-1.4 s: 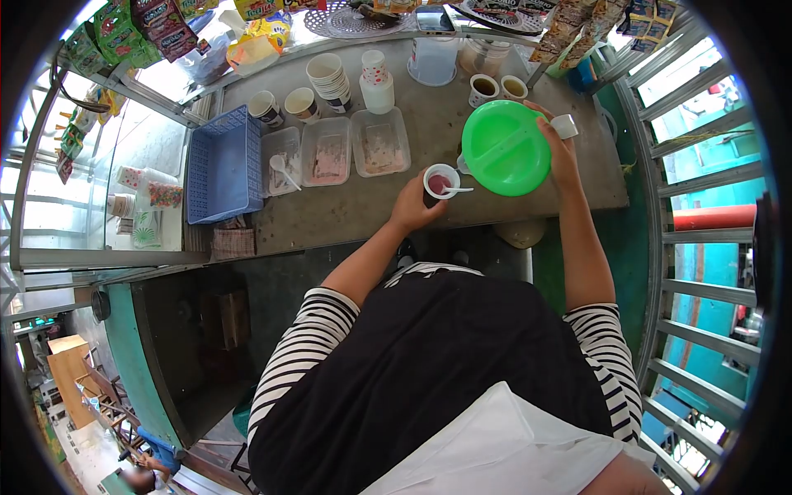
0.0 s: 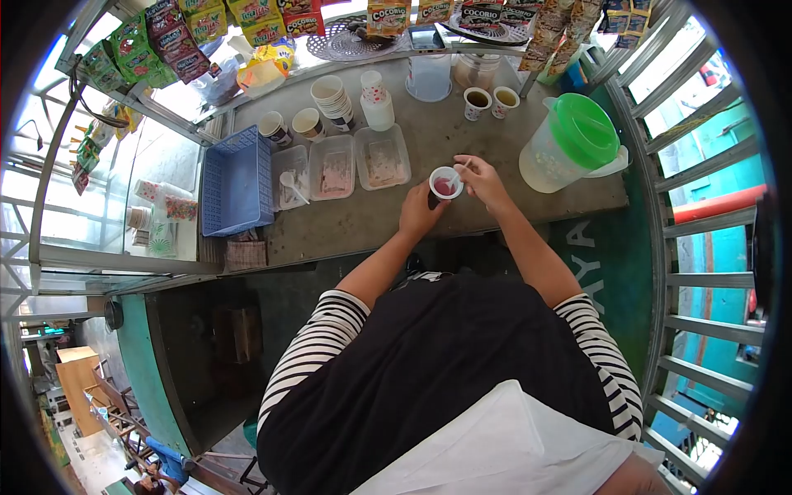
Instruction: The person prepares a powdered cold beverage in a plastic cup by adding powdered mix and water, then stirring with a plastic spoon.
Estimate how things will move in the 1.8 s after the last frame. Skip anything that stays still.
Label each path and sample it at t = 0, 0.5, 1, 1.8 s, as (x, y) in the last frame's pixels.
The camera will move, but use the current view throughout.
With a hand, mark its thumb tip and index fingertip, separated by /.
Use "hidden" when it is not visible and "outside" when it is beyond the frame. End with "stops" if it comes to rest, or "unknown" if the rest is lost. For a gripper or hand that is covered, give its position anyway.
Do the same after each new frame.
right hand: (457, 166)/(454, 160) (454, 168)/(450, 166) (453, 183)/(451, 180) (458, 177)/(455, 176)

